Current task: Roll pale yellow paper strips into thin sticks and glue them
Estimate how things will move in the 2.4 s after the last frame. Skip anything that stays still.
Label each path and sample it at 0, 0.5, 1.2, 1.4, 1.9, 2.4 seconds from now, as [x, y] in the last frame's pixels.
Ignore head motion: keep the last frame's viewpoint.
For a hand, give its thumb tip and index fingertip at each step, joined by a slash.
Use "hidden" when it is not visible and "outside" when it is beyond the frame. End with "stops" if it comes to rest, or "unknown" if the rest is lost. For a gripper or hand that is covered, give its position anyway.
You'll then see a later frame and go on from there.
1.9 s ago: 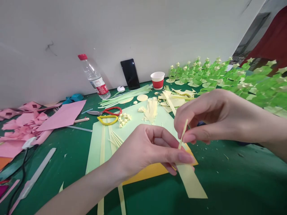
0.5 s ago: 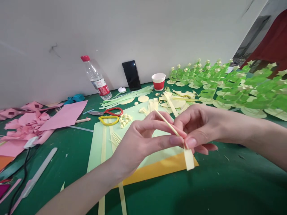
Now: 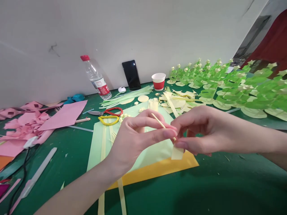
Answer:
pale yellow rolled paper strip: [170, 134] [160, 127] [167, 126] [165, 123] [161, 118] [158, 116]
left hand: [191, 133]/[181, 136] [176, 125]/[157, 136] [166, 116]/[172, 117] [165, 116]/[170, 116] [161, 113]/[161, 116] [157, 114]/[153, 115]
right hand: [172, 153]/[177, 155] [170, 131]/[175, 146] [167, 143]/[183, 155] [168, 152]/[178, 151] [167, 149]/[175, 150] [168, 132]/[176, 141]

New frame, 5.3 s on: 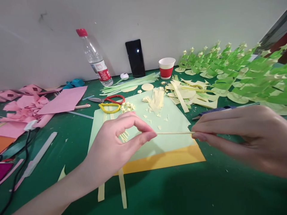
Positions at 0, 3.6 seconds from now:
pale yellow rolled paper strip: [170, 133] [174, 149]
left hand: [156, 131]/[150, 142] [162, 152]/[171, 154]
right hand: [198, 131]/[201, 146] [253, 177]/[180, 149]

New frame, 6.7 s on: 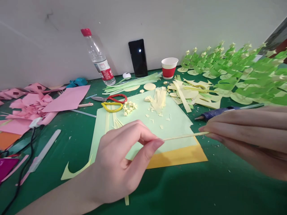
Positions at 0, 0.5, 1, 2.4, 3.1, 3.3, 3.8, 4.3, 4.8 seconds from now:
pale yellow rolled paper strip: [177, 138] [177, 133] [177, 149] [180, 147] [181, 154] [179, 153] [176, 153] [169, 157] [170, 158]
left hand: [156, 138]/[156, 154] [163, 129]/[153, 152] [169, 157]/[179, 151] [168, 152]/[173, 162] [186, 158]/[204, 162] [181, 156]/[198, 159] [181, 159]/[190, 156] [178, 161]/[191, 165] [180, 162]/[189, 169]

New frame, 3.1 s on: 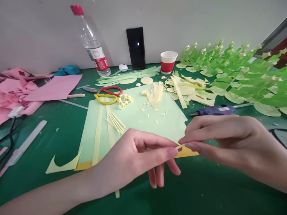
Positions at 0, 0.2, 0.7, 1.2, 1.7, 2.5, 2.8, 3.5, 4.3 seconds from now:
pale yellow rolled paper strip: [176, 148] [173, 146] [170, 147] [162, 151] [164, 152] [168, 150] [168, 148] [167, 146] [159, 143]
left hand: [180, 152]/[198, 156] [175, 149]/[193, 153] [174, 153]/[184, 150] [171, 155]/[185, 159] [173, 156]/[182, 162] [175, 152]/[182, 161] [175, 150]/[181, 154] [172, 146]/[175, 154] [167, 144]/[171, 147]
right hand: [180, 146]/[178, 163] [182, 145]/[173, 156] [180, 146]/[170, 153] [170, 149]/[176, 156] [171, 154]/[180, 160] [170, 156]/[179, 156] [170, 154]/[175, 153] [171, 152]/[176, 154] [223, 117]/[234, 112]

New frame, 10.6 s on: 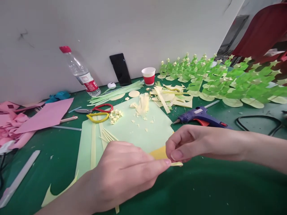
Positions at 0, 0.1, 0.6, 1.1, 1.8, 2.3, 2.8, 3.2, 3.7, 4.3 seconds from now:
pale yellow rolled paper strip: [171, 164] [172, 166] [170, 166] [160, 161] [153, 145] [156, 137] [153, 134] [151, 138] [154, 142] [155, 127]
left hand: [153, 173]/[178, 169] [157, 173]/[172, 176] [160, 171]/[168, 172] [159, 160]/[154, 175] [158, 146]/[153, 161] [162, 134]/[156, 157] [160, 133]/[163, 146] [163, 137]/[168, 152] [165, 138]/[169, 156] [155, 127]/[160, 137]
right hand: [169, 164]/[175, 169] [172, 167]/[177, 171] [169, 170]/[171, 171] [167, 167]/[174, 169] [163, 143]/[164, 157] [171, 128]/[171, 142] [165, 132]/[163, 130] [170, 133]/[168, 141] [185, 138]/[172, 150] [177, 95]/[178, 108]

